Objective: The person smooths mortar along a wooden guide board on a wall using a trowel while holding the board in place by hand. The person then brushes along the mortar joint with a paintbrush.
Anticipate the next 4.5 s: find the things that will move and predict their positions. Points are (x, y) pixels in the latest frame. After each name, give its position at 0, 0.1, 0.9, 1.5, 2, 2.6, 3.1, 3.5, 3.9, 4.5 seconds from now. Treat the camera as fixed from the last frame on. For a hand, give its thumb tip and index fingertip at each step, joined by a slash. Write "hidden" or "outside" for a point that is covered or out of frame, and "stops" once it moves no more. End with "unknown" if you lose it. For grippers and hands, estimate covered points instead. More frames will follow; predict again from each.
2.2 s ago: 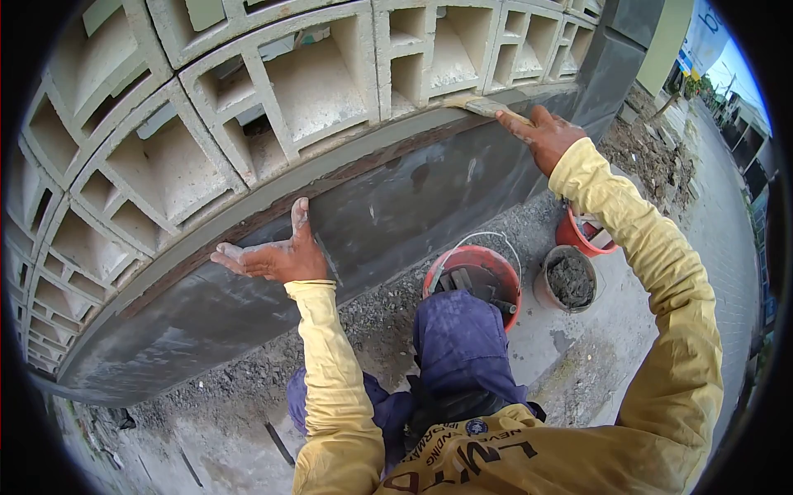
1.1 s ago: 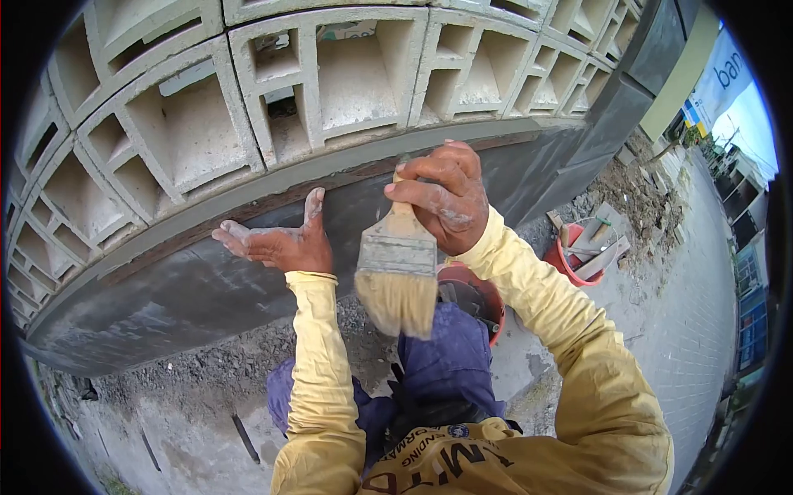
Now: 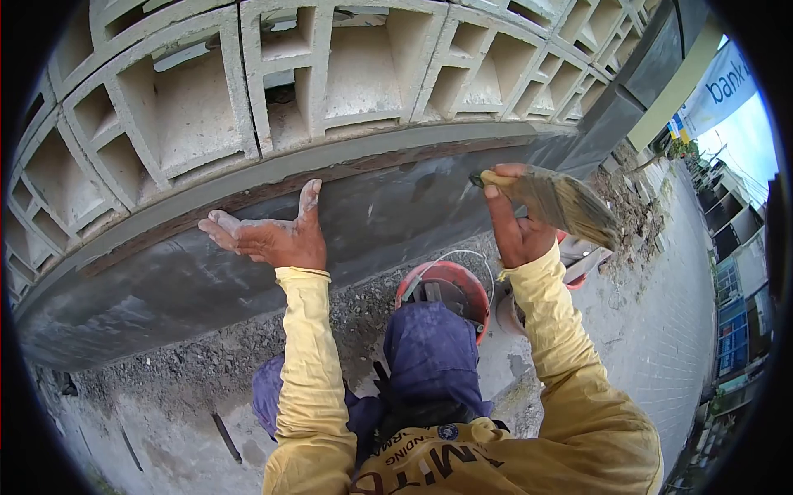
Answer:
wooden-handled paintbrush: (543, 197) (553, 228) (474, 305) (543, 357) (556, 148) (508, 137) (312, 196) (473, 141) (578, 152) (128, 276)
left hand: (316, 183)/(216, 212) (314, 184)/(216, 213) (317, 182)/(236, 210) (314, 186)/(224, 214) (321, 181)/(227, 210) (316, 182)/(229, 211) (298, 207)/(228, 228) (315, 182)/(230, 211) (318, 183)/(227, 211) (298, 205)/(229, 217)
right hand: (493, 191)/(496, 179) (509, 242)/(510, 235) (486, 325)/(488, 316) (543, 375)/(545, 374) (565, 166)/(565, 154) (514, 151)/(513, 147) (367, 227)/(342, 184) (504, 160)/(490, 145) (580, 167)/(578, 157) (165, 295)/(162, 251)

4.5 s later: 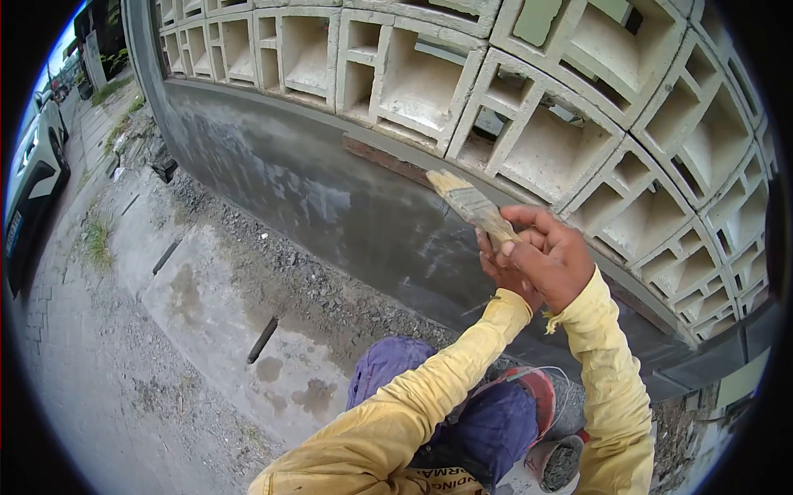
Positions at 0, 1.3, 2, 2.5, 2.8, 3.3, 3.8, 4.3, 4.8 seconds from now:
wooden-handled paintbrush: (472, 205) (624, 290) (584, 260) (660, 317) (688, 349) (571, 255) (354, 146) (442, 175) (619, 279)
left hand: (544, 263)/(505, 231) (568, 262)/(508, 222) (562, 262)/(511, 227) (563, 260)/(514, 227) (567, 262)/(514, 226) (556, 259)/(505, 225) (562, 258)/(500, 220) (566, 261)/(506, 220) (571, 263)/(512, 223)
right hand: (511, 247)/(507, 219) (632, 322)/(637, 306) (594, 295)/(590, 275) (666, 340)/(667, 329) (689, 364)/(691, 356) (601, 299)/(597, 277) (369, 174)/(374, 157) (449, 209)/(457, 198) (628, 312)/(626, 298)

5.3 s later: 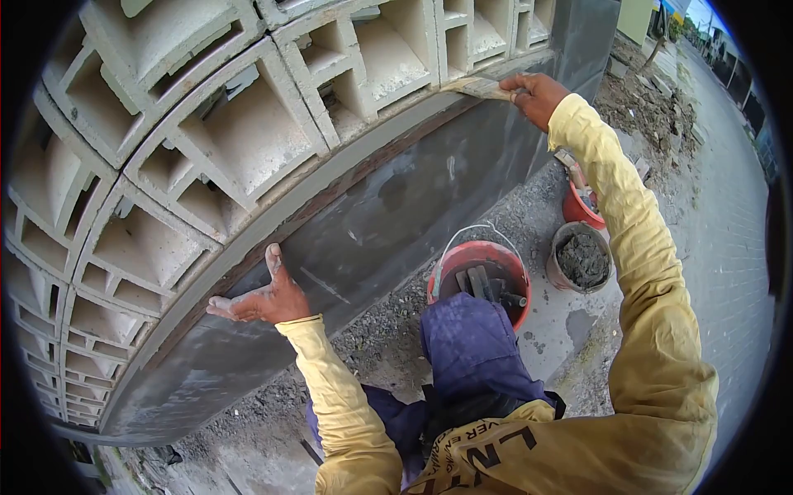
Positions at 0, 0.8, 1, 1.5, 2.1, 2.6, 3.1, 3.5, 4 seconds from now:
wooden-handled paintbrush: (482, 88) (214, 286) (258, 237) (255, 260) (467, 99) (553, 78) (515, 86) (426, 153) (548, 83)
right hand: (517, 98)/(509, 90) (253, 307)/(244, 277) (304, 255)/(295, 231) (304, 281)/(294, 255) (504, 114)/(495, 101) (565, 104)/(565, 92) (535, 104)/(533, 96) (479, 168)/(464, 149) (566, 99)/(560, 90)

